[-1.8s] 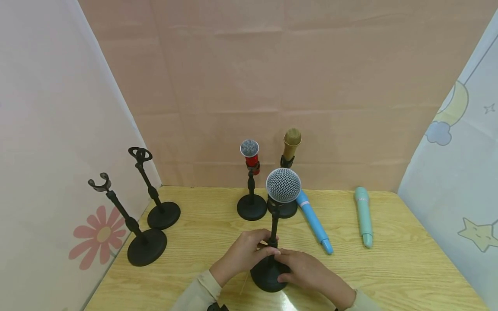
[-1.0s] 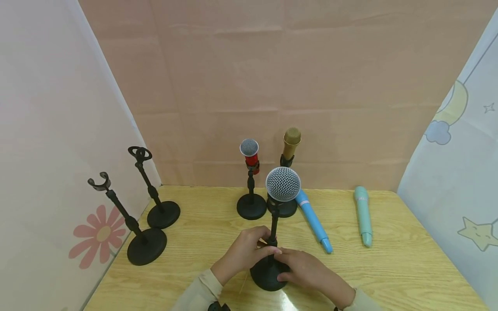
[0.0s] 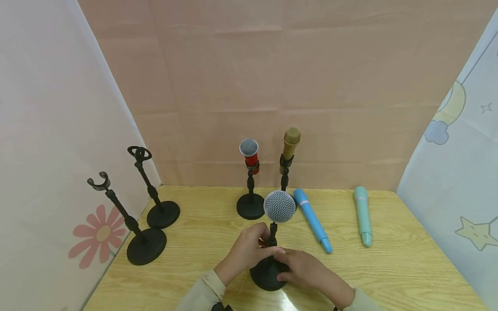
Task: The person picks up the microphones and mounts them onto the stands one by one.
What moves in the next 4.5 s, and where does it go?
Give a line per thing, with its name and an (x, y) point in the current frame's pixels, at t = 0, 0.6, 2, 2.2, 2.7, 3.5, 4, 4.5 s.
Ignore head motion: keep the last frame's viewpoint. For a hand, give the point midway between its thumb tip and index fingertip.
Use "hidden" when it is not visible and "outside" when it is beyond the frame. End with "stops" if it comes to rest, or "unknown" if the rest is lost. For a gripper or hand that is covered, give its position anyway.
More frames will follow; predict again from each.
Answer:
black microphone with silver mesh head: (279, 206) (278, 217) (276, 218) (273, 219) (272, 217) (261, 210) (252, 203) (245, 198)
black microphone stand with round base: (271, 258) (270, 260) (270, 261) (269, 262) (269, 260) (260, 253) (252, 246) (247, 240)
left hand: (281, 249) (281, 248) (282, 249) (283, 251) (270, 270) (261, 265) (254, 259) (248, 253)
right hand: (280, 274) (279, 273) (279, 273) (279, 273) (278, 274) (270, 268) (259, 261) (253, 256)

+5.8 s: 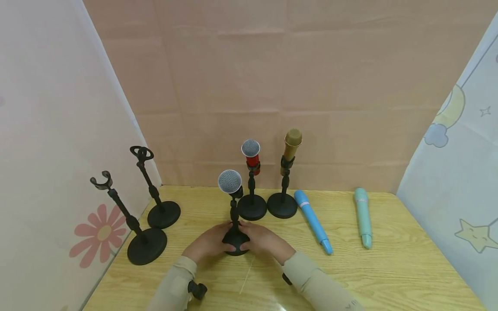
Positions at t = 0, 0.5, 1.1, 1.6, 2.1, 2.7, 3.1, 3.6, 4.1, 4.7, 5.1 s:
black microphone with silver mesh head: (231, 184) (225, 178) (217, 171) (215, 166) (213, 161) (214, 157) stops
black microphone stand with round base: (235, 225) (229, 218) (223, 211) (220, 203) (220, 198) (220, 194) stops
left hand: (236, 239) (233, 232) (226, 224) (223, 216) (222, 211) (221, 206) (220, 206) (220, 214) (208, 222) (188, 234) (168, 247)
right hand: (241, 240) (235, 234) (229, 225) (227, 219) (226, 214) (226, 209) (228, 209) (240, 211) (270, 212) (303, 208) (313, 211)

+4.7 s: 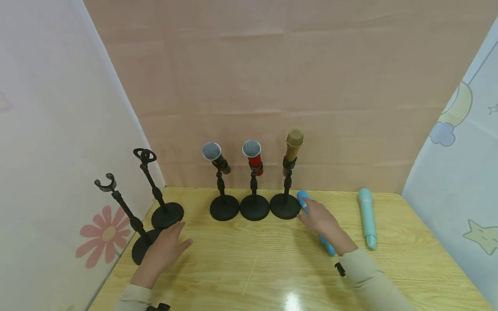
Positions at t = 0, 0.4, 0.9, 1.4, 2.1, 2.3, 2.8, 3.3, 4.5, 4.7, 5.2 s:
black microphone stand with C-shaped clip: (138, 227) (138, 227) (138, 227) (138, 227) (142, 229) (144, 230) (152, 230) (161, 230) (191, 234) (195, 233) (206, 236)
blue toy microphone: (317, 223) (317, 223) (317, 223) (317, 223) (317, 221) (318, 220) (320, 215) (321, 208) (314, 203) (312, 203) (309, 200)
left hand: (191, 234) (171, 247) (154, 254) (151, 249) (154, 252) (157, 252) (164, 252) (174, 253) (200, 259) (203, 259) (215, 260)
right hand: (306, 208) (315, 212) (317, 214) (317, 216) (320, 220) (320, 219) (323, 208) (322, 200) (310, 196) (309, 196) (305, 195)

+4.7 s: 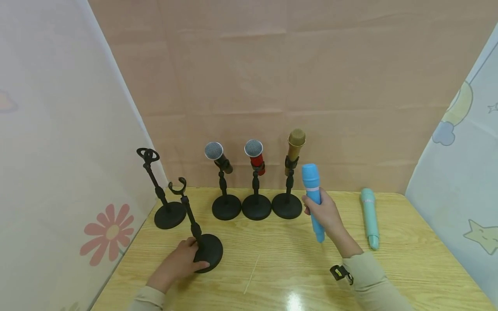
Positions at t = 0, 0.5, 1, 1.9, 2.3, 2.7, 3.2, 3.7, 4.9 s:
black microphone stand with C-shaped clip: (197, 232) (208, 235) (219, 236) (234, 237) (240, 237) (245, 238) (252, 239) (259, 239) (274, 241)
blue toy microphone: (314, 202) (311, 200) (307, 198) (299, 192) (297, 190) (294, 186) (290, 182) (288, 179) (286, 166)
left hand: (205, 258) (217, 259) (227, 261) (240, 264) (246, 264) (252, 264) (258, 265) (264, 266) (278, 266)
right hand: (311, 196) (306, 195) (302, 194) (293, 188) (291, 186) (288, 184) (284, 181) (282, 179) (277, 171)

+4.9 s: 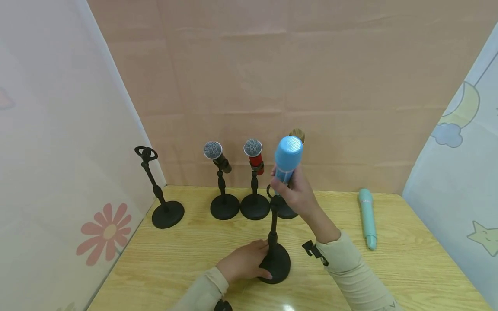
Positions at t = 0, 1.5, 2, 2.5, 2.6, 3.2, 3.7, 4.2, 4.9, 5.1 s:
blue toy microphone: (286, 166) (283, 180) (283, 181) (282, 183) stops
right hand: (277, 171) (273, 185) (274, 183) (273, 183) (272, 184) (269, 192) (269, 190) (274, 192) (292, 211) (291, 223)

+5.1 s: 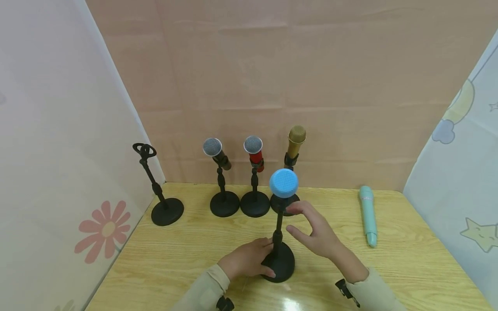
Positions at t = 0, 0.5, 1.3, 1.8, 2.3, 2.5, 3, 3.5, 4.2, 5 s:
right hand: (291, 221) (281, 243) (279, 255) (278, 259) (279, 266) (279, 265) (279, 263) (282, 266) stops

